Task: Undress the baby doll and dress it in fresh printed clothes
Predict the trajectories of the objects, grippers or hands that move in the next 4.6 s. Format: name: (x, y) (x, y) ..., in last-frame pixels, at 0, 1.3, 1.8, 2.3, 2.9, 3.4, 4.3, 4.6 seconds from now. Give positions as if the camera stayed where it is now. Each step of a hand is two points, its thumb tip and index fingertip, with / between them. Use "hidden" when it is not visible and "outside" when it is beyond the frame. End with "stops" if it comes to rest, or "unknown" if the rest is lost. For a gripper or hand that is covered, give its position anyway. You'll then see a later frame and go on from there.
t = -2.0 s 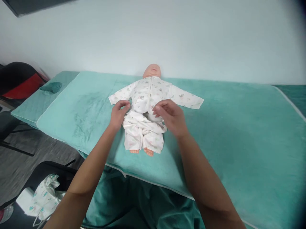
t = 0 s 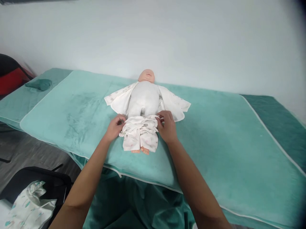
white printed baby pants: (141, 132) (142, 125) (143, 125) (144, 124) (142, 125) (142, 125) (142, 122) (144, 121)
left hand: (128, 124)/(126, 123) (133, 115)/(132, 109) (132, 110)/(132, 105) (130, 104)/(128, 108) (130, 96)/(128, 100) (133, 101)/(133, 99) (138, 87)/(135, 89) (136, 85)/(133, 86)
right hand: (157, 118)/(157, 117) (154, 114)/(153, 110) (153, 111)/(155, 107) (155, 107)/(159, 104) (157, 104)/(158, 104) (159, 103)/(159, 103) (153, 88)/(156, 92) (156, 86)/(158, 90)

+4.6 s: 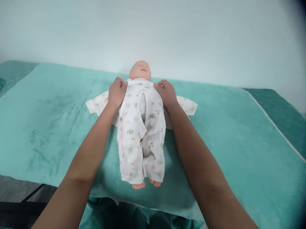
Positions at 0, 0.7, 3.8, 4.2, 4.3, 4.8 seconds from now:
left hand: (128, 83)/(124, 86) (125, 113)/(126, 109) unknown
right hand: (154, 84)/(157, 89) (154, 107)/(154, 106) (158, 96)/(152, 98) (155, 98)/(153, 100) (155, 100)/(154, 100) (157, 102)/(158, 101)

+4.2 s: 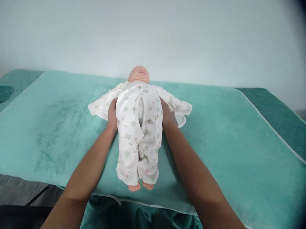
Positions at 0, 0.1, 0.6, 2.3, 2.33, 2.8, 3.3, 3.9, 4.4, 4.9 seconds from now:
left hand: (122, 101)/(124, 98) (122, 102)/(123, 99) (124, 103)/(124, 98) (119, 107)/(122, 105) (120, 109)/(122, 106) (123, 108)/(124, 101) (124, 105)/(126, 99) (123, 99)/(126, 102) (122, 110)/(121, 107) (127, 180)/(125, 162)
right hand: (152, 101)/(150, 102) (152, 102)/(151, 102) (154, 104)/(155, 103) (157, 101)/(155, 101) (157, 102)/(155, 102) (156, 100)/(152, 98) (155, 100)/(151, 97) (155, 99)/(151, 97) (155, 110)/(154, 102) (142, 180)/(134, 173)

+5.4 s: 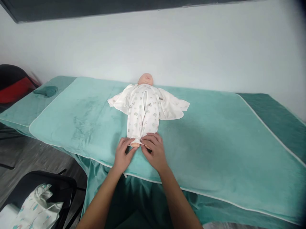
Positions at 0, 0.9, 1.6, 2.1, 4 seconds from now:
left hand: (135, 147)/(135, 140) (134, 148)/(134, 142) (139, 152)/(145, 147) (150, 148)/(152, 143) (134, 114)/(137, 111)
right hand: (142, 144)/(140, 144) (142, 148)/(140, 149) (149, 148)/(151, 141) (152, 149)/(152, 149) (169, 144)/(162, 146)

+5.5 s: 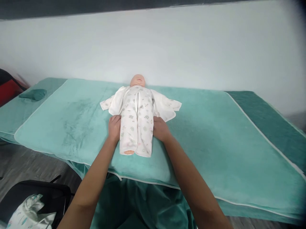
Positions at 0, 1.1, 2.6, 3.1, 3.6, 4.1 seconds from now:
white printed baby shirt: (158, 104) (157, 107) (140, 107) stops
left hand: (123, 120)/(125, 122) (113, 116)/(112, 111) (130, 109)/(132, 110) (126, 89)/(128, 89) (137, 83)/(137, 86) (137, 85)/(138, 87)
right hand: (149, 126)/(147, 128) (173, 118)/(175, 117) (152, 120)/(152, 123) (141, 87)/(144, 91) (141, 83)/(142, 87) (140, 85)/(139, 86)

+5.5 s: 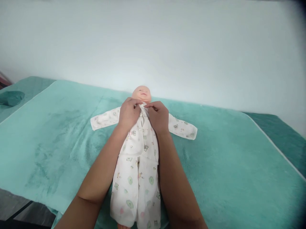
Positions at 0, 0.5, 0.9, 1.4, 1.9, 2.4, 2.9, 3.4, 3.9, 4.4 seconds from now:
left hand: (137, 106)/(143, 105) (135, 106)/(140, 103) (136, 116)/(139, 117) (140, 117)/(139, 118) (140, 116)/(140, 121) (138, 118)/(139, 114) (139, 122)/(141, 124) (143, 128)/(140, 131) (144, 130)/(143, 132) (143, 131)/(141, 131)
right hand: (151, 109)/(145, 108) (144, 114)/(140, 109) (139, 121)/(143, 120) (146, 119)/(145, 118) (140, 123)/(143, 118) (149, 120)/(148, 118) (140, 130)/(146, 136) (147, 128)/(149, 130) (146, 128)/(146, 129) (145, 134)/(143, 130)

